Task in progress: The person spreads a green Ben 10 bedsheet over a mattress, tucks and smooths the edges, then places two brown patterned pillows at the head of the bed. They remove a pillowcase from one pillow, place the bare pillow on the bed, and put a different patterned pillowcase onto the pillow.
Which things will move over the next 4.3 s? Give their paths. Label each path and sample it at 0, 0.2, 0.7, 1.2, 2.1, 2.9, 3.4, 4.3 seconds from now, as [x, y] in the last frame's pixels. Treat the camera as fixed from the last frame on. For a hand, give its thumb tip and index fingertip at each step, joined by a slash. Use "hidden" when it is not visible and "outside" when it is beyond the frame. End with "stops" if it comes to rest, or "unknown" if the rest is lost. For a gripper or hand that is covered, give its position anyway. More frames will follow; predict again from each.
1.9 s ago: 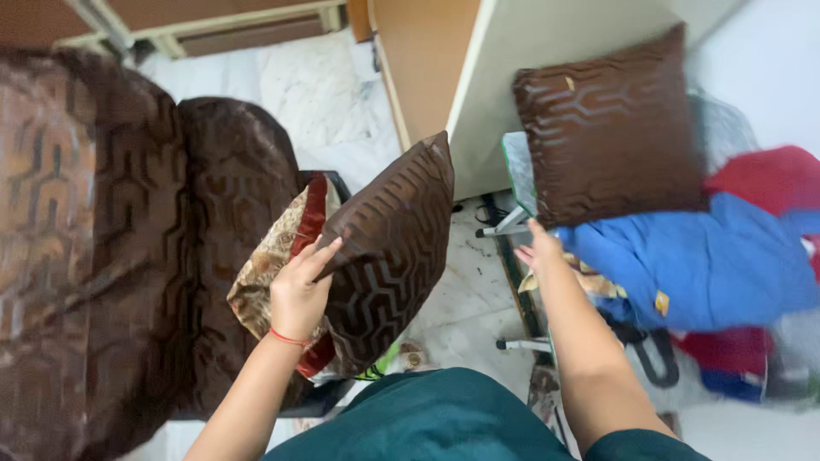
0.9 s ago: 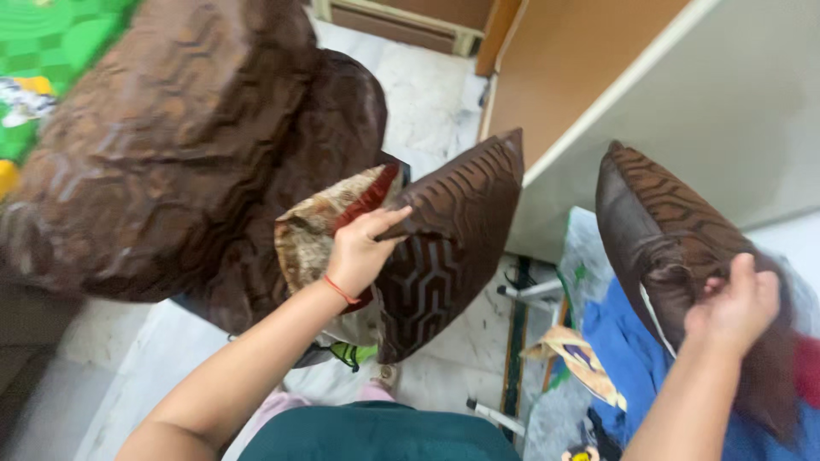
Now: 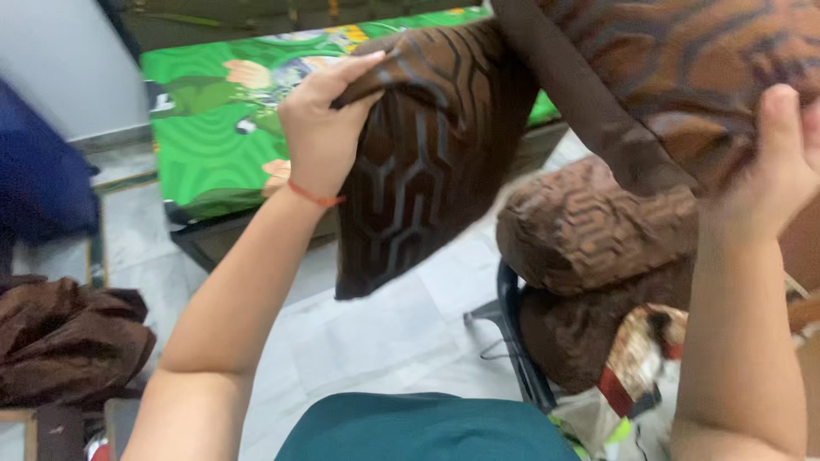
brown patterned square cushion: [429, 147] [355, 122] [322, 146] [295, 80] outside outside outside outside
brown patterned square cushion: [666, 83] [529, 31] [436, 45] [416, 26] outside [392, 2] outside [393, 20]
left hand: [380, 96]/[375, 56] [316, 81]/[308, 46] [299, 81]/[297, 62] [283, 23]/[282, 8] outside outside outside outside
right hand: [775, 109]/[769, 90] [620, 19]/[626, 51] outside outside/[456, 1] outside [382, 17]/[388, 22] [382, 2]/[386, 7] [379, 23]/[385, 27]

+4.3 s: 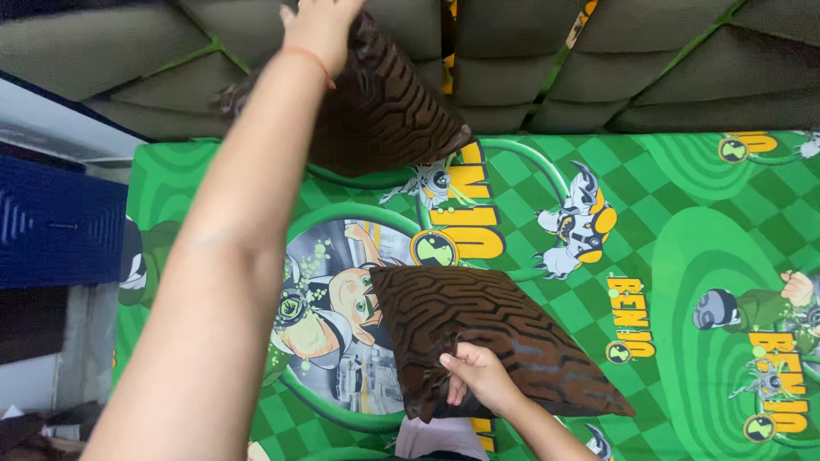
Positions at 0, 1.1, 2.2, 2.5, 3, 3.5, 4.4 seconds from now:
brown patterned square cushion: [365, 105] [362, 133] [366, 117] stops
brown patterned square cushion: [487, 343] [585, 158] [550, 132] stops
left hand: [337, 35]/outside [388, 127]/[393, 77] [406, 123]/[395, 61] [381, 172]/[382, 126] [296, 444]/[307, 431] outside outside
right hand: [445, 356]/[452, 370] [587, 98]/[568, 94] [478, 372]/[472, 368] [498, 339]/[491, 334] outside/[399, 452] outside outside

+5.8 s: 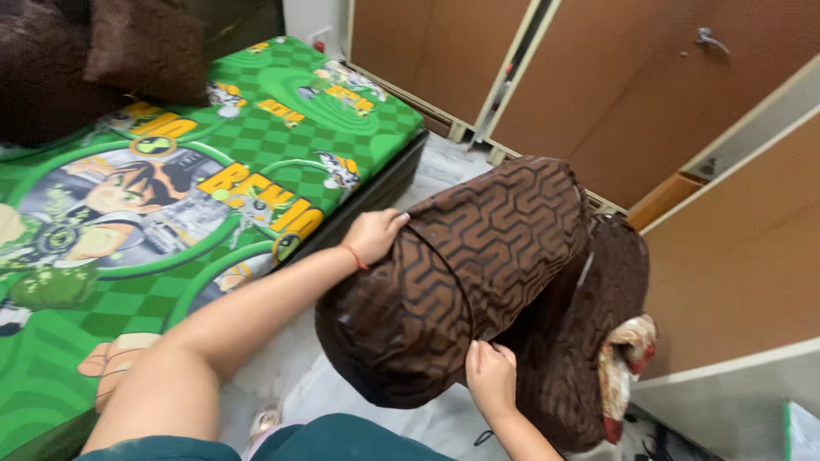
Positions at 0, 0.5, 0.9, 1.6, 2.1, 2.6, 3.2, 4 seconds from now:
brown patterned bolster pillow with zippered cover: [455, 275] [231, 217] [78, 218] [66, 250] [105, 261] stops
cream and red patterned pillowcase: [624, 365] [624, 365] [624, 365] [624, 365] [624, 365] [624, 365] [646, 338] [458, 301]
left hand: [406, 215]/[400, 218] [108, 169]/[110, 180] outside [99, 292]/[107, 274] [297, 270]/[309, 259] [455, 349]/[471, 347] [425, 301]/[438, 298] [480, 244]/[509, 177]
right hand: [474, 342]/[475, 354] [275, 239]/[290, 251] [124, 236]/[121, 210] [252, 270]/[249, 251] [398, 326]/[395, 306] [566, 379]/[575, 353] [622, 345]/[629, 339] [506, 227]/[511, 199]

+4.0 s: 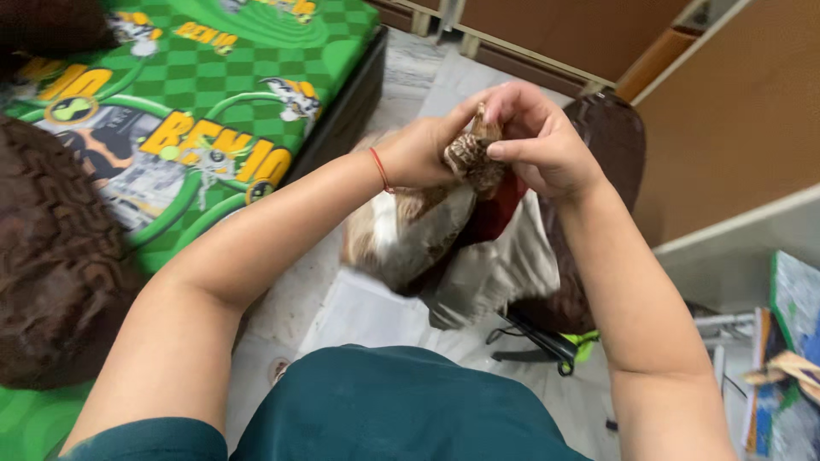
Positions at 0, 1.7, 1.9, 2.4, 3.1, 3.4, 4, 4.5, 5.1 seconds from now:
brown patterned bolster pillow with zippered cover: [61, 250] [61, 250] [50, 244] [66, 230] [144, 181] [164, 159] [217, 154] [230, 144] [210, 152]
cream and red patterned pillowcase: [448, 237] outside [144, 107] stops
left hand: [463, 173]/[486, 85] outside outside [21, 283]/outside [172, 223]/[162, 219] [186, 198]/[183, 189] [228, 219]/[218, 193] [222, 259]/[224, 276] [171, 257]/[169, 260]
right hand: [490, 154]/[492, 118] [189, 34]/[192, 26] [174, 121]/[165, 119] [40, 225]/[26, 232] [49, 162]/[38, 159] [119, 123]/[118, 115] [198, 110]/[209, 121] [149, 187]/[140, 201] [101, 177]/[105, 172]

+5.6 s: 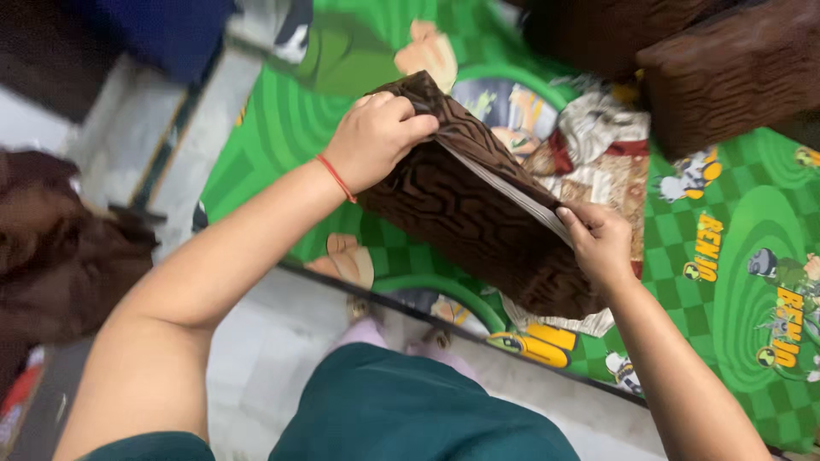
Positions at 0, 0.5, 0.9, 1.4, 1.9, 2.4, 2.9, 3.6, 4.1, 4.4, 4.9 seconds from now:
brown patterned bolster pillow with zippered cover: [480, 205] [573, 228] [686, 291] [712, 289] [712, 266] [700, 247] [642, 212] [475, 215] [472, 204] stops
left hand: [421, 141]/[430, 130] [556, 166]/[556, 104] [699, 190]/[716, 130] [788, 174]/[803, 133] outside outside [788, 90]/[808, 74] [356, 125]/[360, 105] [511, 211]/[526, 203] [520, 217]/[521, 212] [490, 263]/[492, 261]
right hand: [562, 213]/[564, 206] [667, 240]/[666, 234] [750, 243]/[759, 238] [800, 208]/outside outside outside [722, 277]/[716, 282] [612, 257]/[613, 257] [602, 256]/[606, 263] [609, 270]/[615, 273] [606, 271]/[611, 272]

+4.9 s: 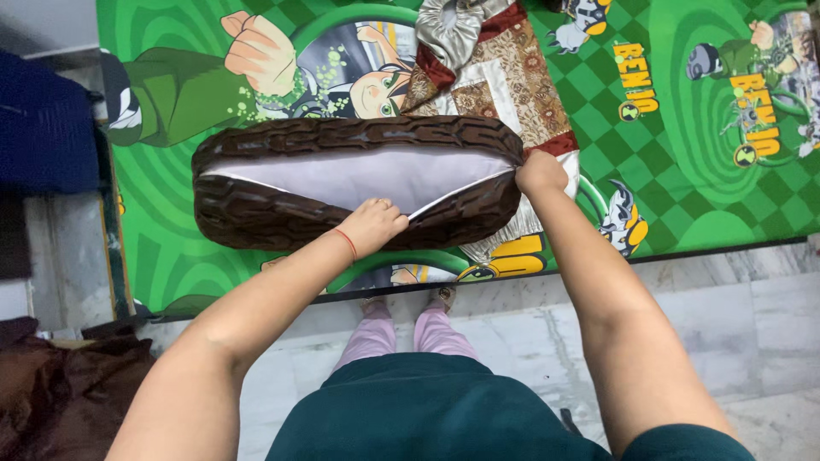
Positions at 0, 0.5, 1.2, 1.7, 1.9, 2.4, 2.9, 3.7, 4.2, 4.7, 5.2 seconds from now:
brown patterned bolster pillow with zippered cover: [359, 183] [361, 186] [354, 186] [291, 138] [226, 168] [216, 172] [294, 166] [293, 224] [221, 230] [207, 223] [243, 228]
left hand: [393, 227]/[394, 224] [395, 252]/[401, 247] [397, 250]/[402, 245] [380, 226]/[388, 215] [295, 139]/[249, 124] outside outside [237, 81]/[260, 99] [117, 90]/[144, 100] [142, 79]/[167, 63] [182, 98]/[202, 92]
right hand: [524, 168]/[532, 165] [524, 171]/[529, 169] [517, 140]/[518, 130] outside outside [166, 38]/[136, 2] [295, 93]/outside [221, 77]/[241, 106] [109, 73]/[121, 55] [217, 130]/[228, 118] [196, 97]/[217, 124]

